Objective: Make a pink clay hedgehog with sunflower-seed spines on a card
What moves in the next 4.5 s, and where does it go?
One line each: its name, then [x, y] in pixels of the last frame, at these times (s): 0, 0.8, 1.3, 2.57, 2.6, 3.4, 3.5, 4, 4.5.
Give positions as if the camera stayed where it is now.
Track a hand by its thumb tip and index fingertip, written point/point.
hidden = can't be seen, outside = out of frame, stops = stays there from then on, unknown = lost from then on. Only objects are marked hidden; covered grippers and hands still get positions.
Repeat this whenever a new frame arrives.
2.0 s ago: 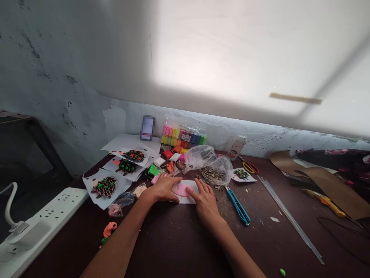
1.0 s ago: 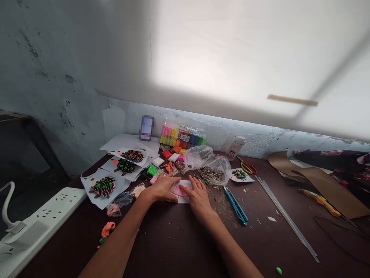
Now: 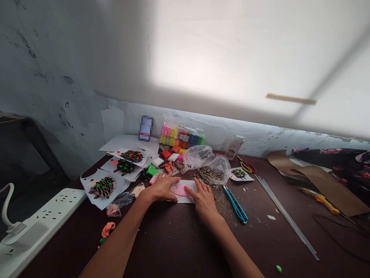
right hand: [194, 195]/[185, 186] [193, 200]/[184, 192] [195, 196]/[187, 186] [185, 193]/[177, 186] [185, 193]/[178, 186] [191, 198]/[180, 190] [191, 198]/[181, 190] [191, 197]/[181, 190] [195, 196]/[186, 188]

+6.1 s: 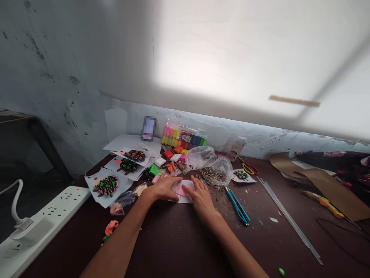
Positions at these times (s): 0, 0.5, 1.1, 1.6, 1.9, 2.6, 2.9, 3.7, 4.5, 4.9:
right hand: [190, 193]/[182, 186] [192, 193]/[184, 186] [192, 192]/[184, 185] [187, 190]/[181, 185] [185, 192]/[178, 185] [194, 192]/[186, 185] [191, 192]/[184, 184] [197, 192]/[189, 183] [200, 198]/[191, 187] [200, 200]/[188, 190]

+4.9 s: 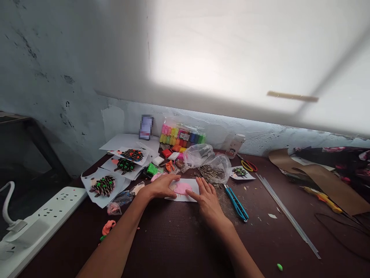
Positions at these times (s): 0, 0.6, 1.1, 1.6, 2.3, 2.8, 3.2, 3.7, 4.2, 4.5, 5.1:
left hand: [173, 197]/[181, 178] [172, 194]/[180, 178] [170, 193]/[182, 176] [170, 193]/[182, 176] [171, 193]/[181, 176] [171, 193]/[181, 176] [170, 193]/[180, 176] [170, 188]/[180, 173] [167, 179]/[175, 174] [174, 182]/[180, 174] [175, 197]/[181, 177]
right hand: [199, 198]/[187, 188] [196, 200]/[184, 191] [197, 196]/[186, 185] [194, 194]/[185, 186] [186, 192]/[178, 184] [185, 191]/[177, 184] [195, 192]/[186, 182] [199, 188]/[194, 182] [199, 188]/[192, 187] [197, 192]/[189, 188] [198, 192]/[190, 189]

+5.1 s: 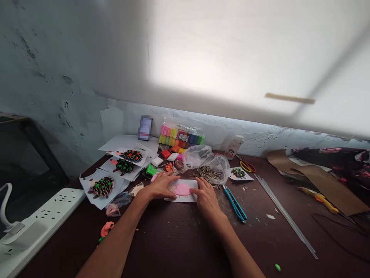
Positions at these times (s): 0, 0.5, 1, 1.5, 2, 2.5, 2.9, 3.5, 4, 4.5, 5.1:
white card with pink clay hedgehog: [181, 191] [181, 191] [181, 191] [181, 191] [181, 191] [181, 191] [181, 189] [180, 190] [177, 192] [177, 193] [179, 200]
right hand: [197, 192]/[189, 190] [199, 191]/[190, 188] [198, 193]/[190, 189] [195, 196]/[189, 193] [187, 198]/[184, 193] [189, 200]/[180, 193] [202, 194]/[196, 183] [201, 194]/[194, 192] [196, 193]/[194, 195] [198, 192]/[193, 190] [199, 190]/[194, 190]

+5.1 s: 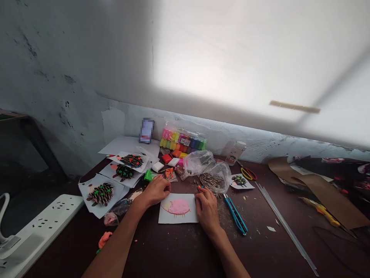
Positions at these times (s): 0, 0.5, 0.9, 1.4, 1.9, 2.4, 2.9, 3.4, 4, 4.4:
small clear bag of brown clay: [180, 171] [180, 171] [180, 171] [180, 171] [180, 171] [179, 184] [179, 187] [178, 189] [176, 191] [175, 194]
left hand: [166, 191]/[168, 194] [154, 179]/[164, 174] [153, 178]/[161, 169] [176, 180]/[181, 177] [179, 170]/[183, 172] [182, 189]/[178, 184] [178, 191]/[176, 186] [180, 191]/[177, 190] stops
right hand: [199, 199]/[194, 198] [200, 199]/[194, 198] [200, 198]/[194, 197] [199, 198]/[193, 197] [200, 197]/[194, 197] [192, 185]/[187, 185] [188, 187]/[188, 190] [187, 189]/[188, 188] [185, 192]/[181, 190] [185, 192]/[183, 192]

